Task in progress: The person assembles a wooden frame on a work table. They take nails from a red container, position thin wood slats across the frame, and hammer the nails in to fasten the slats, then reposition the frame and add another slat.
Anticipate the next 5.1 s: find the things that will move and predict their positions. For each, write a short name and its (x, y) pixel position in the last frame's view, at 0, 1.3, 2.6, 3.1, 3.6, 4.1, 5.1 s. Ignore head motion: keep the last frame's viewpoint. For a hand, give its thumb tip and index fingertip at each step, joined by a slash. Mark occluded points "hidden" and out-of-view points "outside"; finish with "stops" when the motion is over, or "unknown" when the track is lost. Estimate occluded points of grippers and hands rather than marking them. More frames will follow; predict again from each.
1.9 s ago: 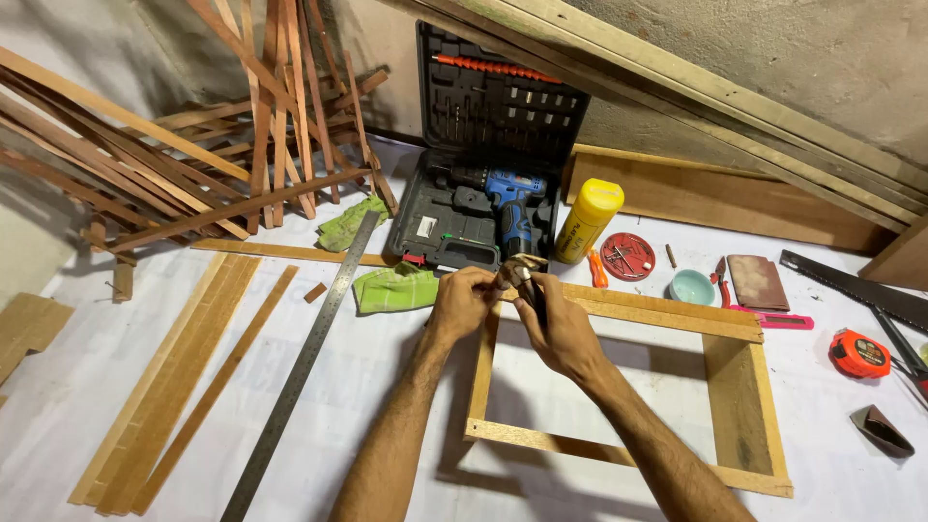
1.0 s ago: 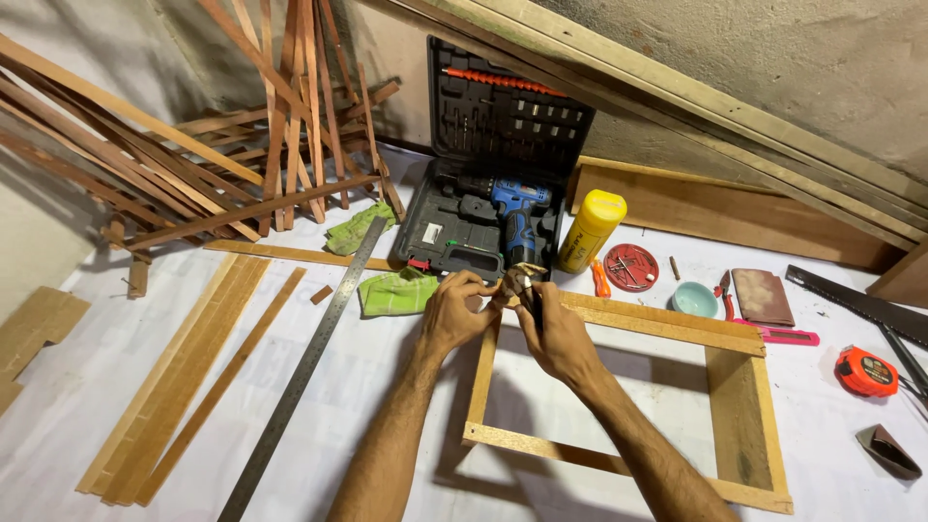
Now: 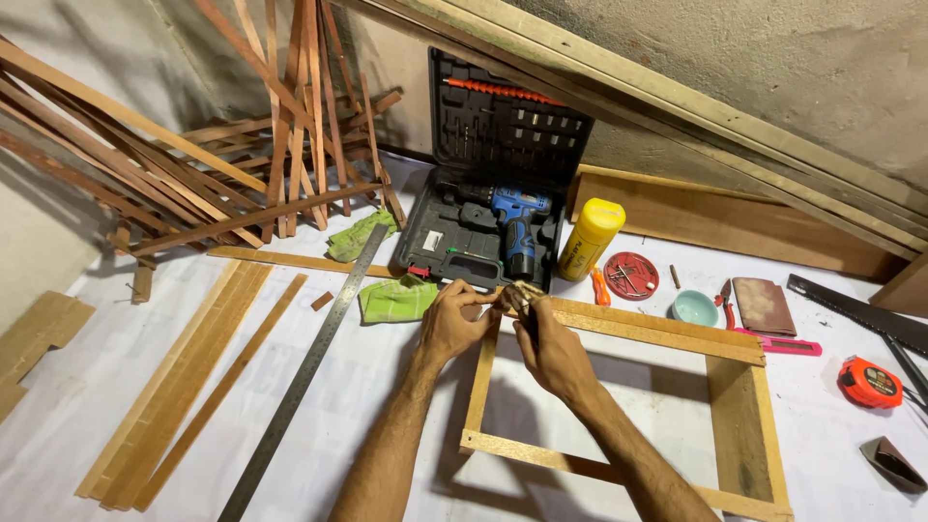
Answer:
claw hammer with black handle: (528, 316) (559, 314) (801, 383) (786, 402) (770, 407) stops
rectangular wooden frame: (626, 402) (626, 402) (595, 402) (578, 383) stops
left hand: (496, 313)/(496, 295) (496, 316)/(493, 301) (747, 382)/(744, 338) (780, 433)/(790, 413) (767, 434)/(771, 418) (769, 429)/(772, 416) (680, 305)/(657, 321)
right hand: (517, 326)/(533, 309) (547, 325)/(564, 301) (812, 390)/(829, 394) (804, 414)/(825, 412) (793, 427)/(812, 407) (793, 419)/(800, 400) (700, 309)/(698, 320)

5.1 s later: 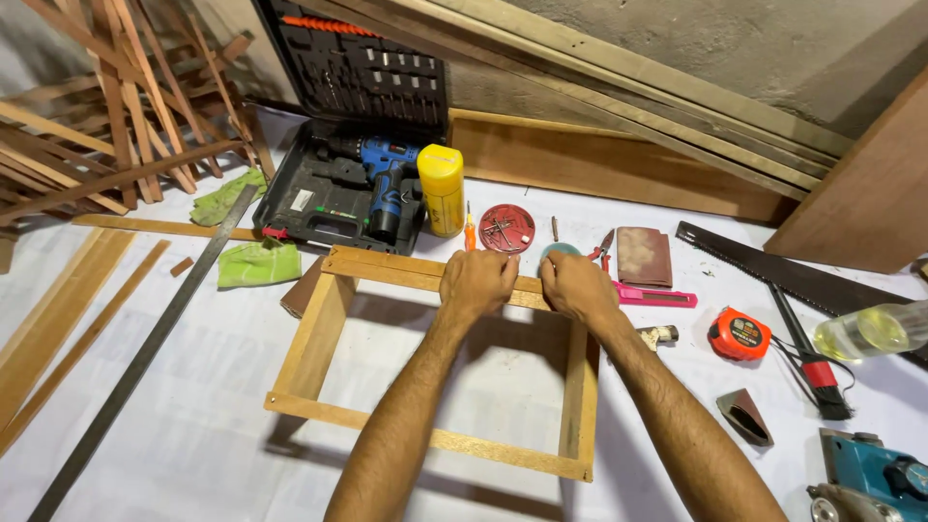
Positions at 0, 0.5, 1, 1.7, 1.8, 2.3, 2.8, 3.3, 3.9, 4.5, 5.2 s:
thin wooden slat: (81, 348) (81, 348) (81, 348) (81, 348) (73, 359) (86, 360) (80, 353) (111, 336) (260, 322) (424, 321) (442, 306)
left hand: (518, 257)/(503, 274) (492, 264)/(484, 259) (281, 248)/(279, 248) (95, 312)/(73, 297) (93, 314)/(80, 307) (94, 318)/(76, 302) (91, 309)/(74, 303) (133, 295)/(127, 285) (322, 331)/(313, 314) (472, 343)/(469, 327) (481, 328)/(480, 316)
right hand: (544, 260)/(552, 271) (531, 265)/(542, 264) (317, 259)/(325, 252) (168, 282)/(152, 270) (170, 286)/(151, 274) (126, 290)/(108, 282) (118, 290)/(96, 282) (178, 277)/(145, 261) (355, 325)/(356, 306) (505, 346)/(506, 328) (523, 338)/(520, 319)

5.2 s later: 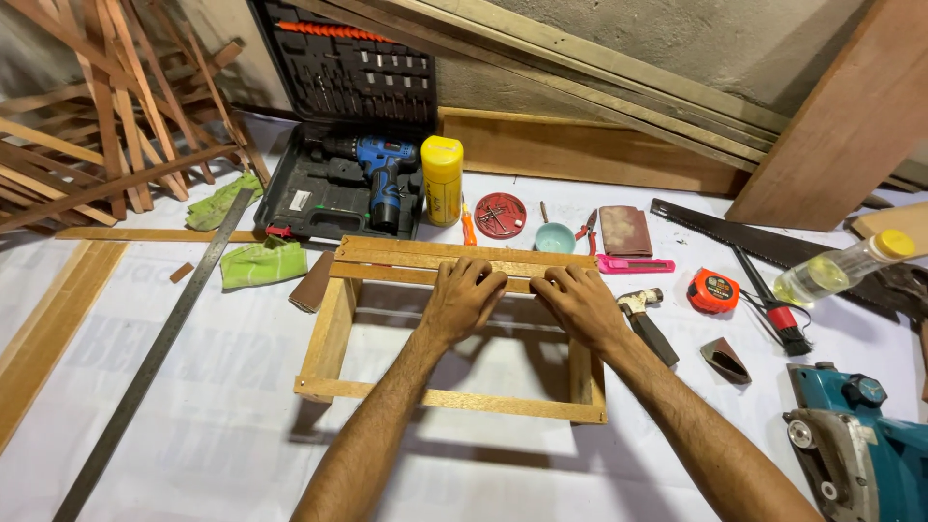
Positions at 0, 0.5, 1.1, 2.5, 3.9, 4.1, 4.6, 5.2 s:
left hand: (503, 292)/(501, 281) (548, 292)/(551, 280) (547, 292)/(552, 281) (537, 248)/(532, 230) (482, 217)/(489, 205) (483, 220)/(483, 213) stops
right hand: (542, 298)/(538, 281) (610, 288)/(615, 272) (590, 291)/(598, 286) (554, 235)/(558, 223) (510, 215)/(499, 200) (500, 214)/(504, 213) (509, 213)/(506, 207) (507, 224)/(506, 212)

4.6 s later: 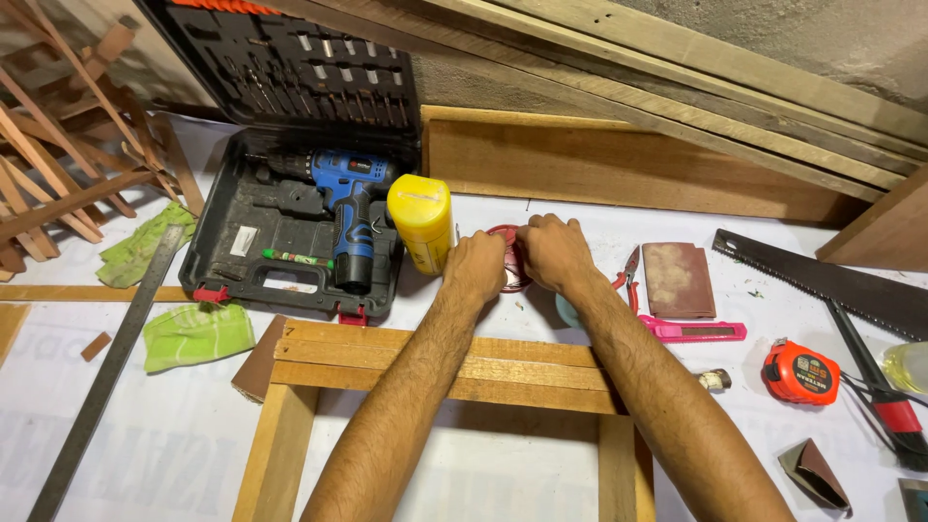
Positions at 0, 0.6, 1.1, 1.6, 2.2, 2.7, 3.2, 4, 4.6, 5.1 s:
claw hammer with black handle: (710, 391) (710, 391) (710, 391) (710, 391) (710, 391) (710, 391) (686, 396) (727, 389) (688, 395) (684, 397)
small metal nail: hidden hidden hidden hidden (646, 343) (719, 474) (666, 460) (655, 425) (655, 427) (662, 434)
left hand: (491, 265)/(491, 257) (499, 268)/(494, 257) (494, 268)/(493, 258) (512, 249)/(505, 238) (644, 355)/(631, 342) (710, 484)/(701, 474) (661, 466)/(654, 454) (661, 432)/(650, 424) (662, 433)/(651, 417) (666, 442)/(654, 426)
right hand: (528, 259)/(524, 248) (525, 270)/(524, 251) (517, 264)/(513, 236) (535, 265)/(527, 238) (656, 340)/(661, 321) (722, 461)/(730, 436) (702, 462)/(730, 421) (770, 485)/(751, 474) (729, 503)/(739, 477) (725, 503)/(741, 483)

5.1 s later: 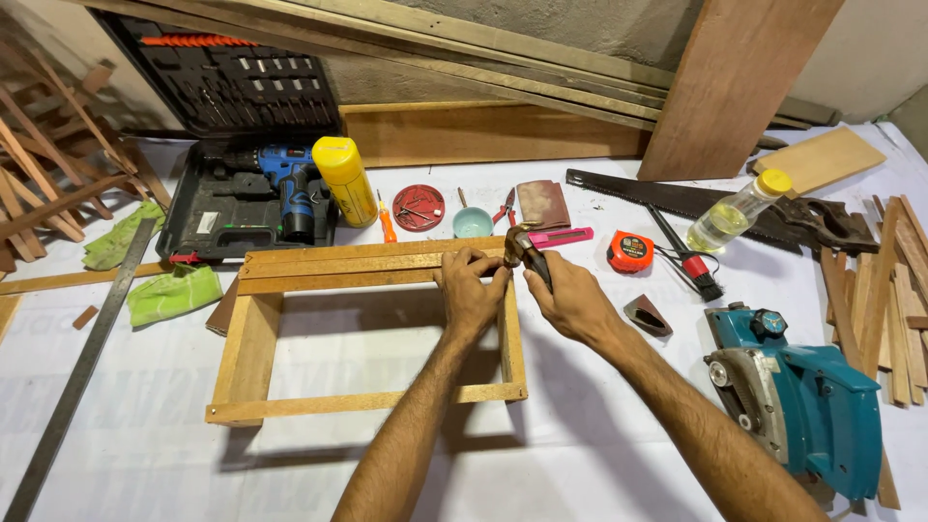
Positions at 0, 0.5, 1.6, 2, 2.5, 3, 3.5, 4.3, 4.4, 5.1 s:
claw hammer with black handle: (534, 261) (537, 261) (540, 264) (534, 270) (550, 266) (580, 289) (577, 298) (561, 293) stops
left hand: (508, 270)/(502, 265) (502, 269)/(489, 255) (504, 272)/(494, 258) (498, 274)/(493, 258) (502, 274)/(497, 255) (538, 293)/(548, 281) (544, 308)/(550, 297) (429, 202)/(427, 195) (415, 198)/(418, 190) (398, 210)/(397, 205)
right hand: (527, 275)/(541, 270) (531, 276)/(546, 276) (532, 284)/(546, 280) (528, 286)/(543, 283) (541, 280)/(558, 290) (573, 302)/(593, 294) (566, 312)/(584, 294) (450, 200)/(442, 184) (438, 200)/(428, 182) (418, 208)/(412, 203)

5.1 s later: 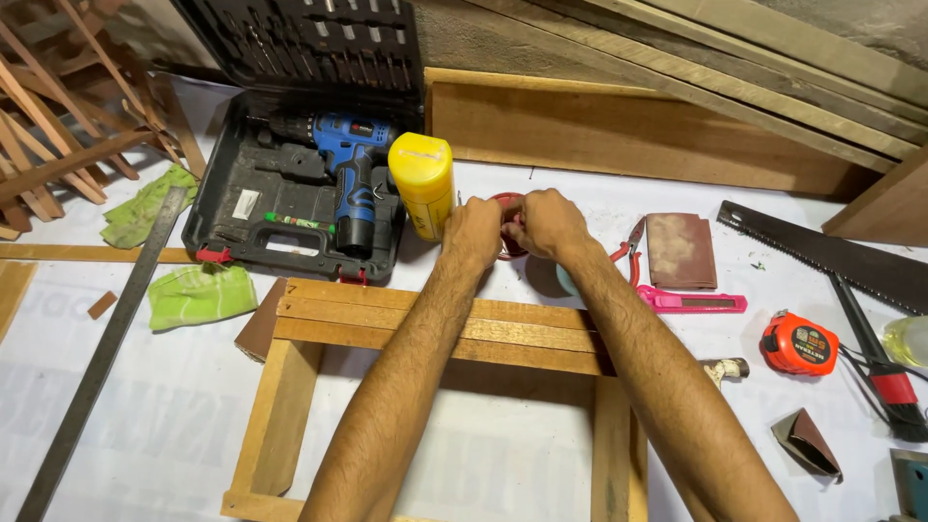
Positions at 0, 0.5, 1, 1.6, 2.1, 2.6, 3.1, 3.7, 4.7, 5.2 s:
claw hammer with black handle: (721, 394) (721, 394) (721, 394) (721, 394) (721, 394) (721, 394) (721, 394) (713, 422) (743, 359) (566, 387)
small metal nail: hidden hidden hidden hidden hidden (505, 201) (592, 261) (708, 399) (691, 421) (406, 387)
left hand: (493, 231)/(491, 223) (485, 223)/(488, 211) (478, 228)/(485, 216) (478, 231)/(481, 220) (484, 226)/(489, 209) (497, 212)/(496, 203) (602, 269)/(586, 259) (707, 399)/(699, 384) (689, 430)/(686, 417) (407, 389)/(402, 378)
right hand: (519, 231)/(510, 221) (512, 229)/(504, 212) (508, 236)/(507, 230) (517, 237)/(519, 217) (515, 220)/(511, 207) (518, 208)/(514, 201) (592, 264)/(601, 255) (708, 402)/(720, 383) (732, 383)/(766, 360) (559, 395)/(579, 392)

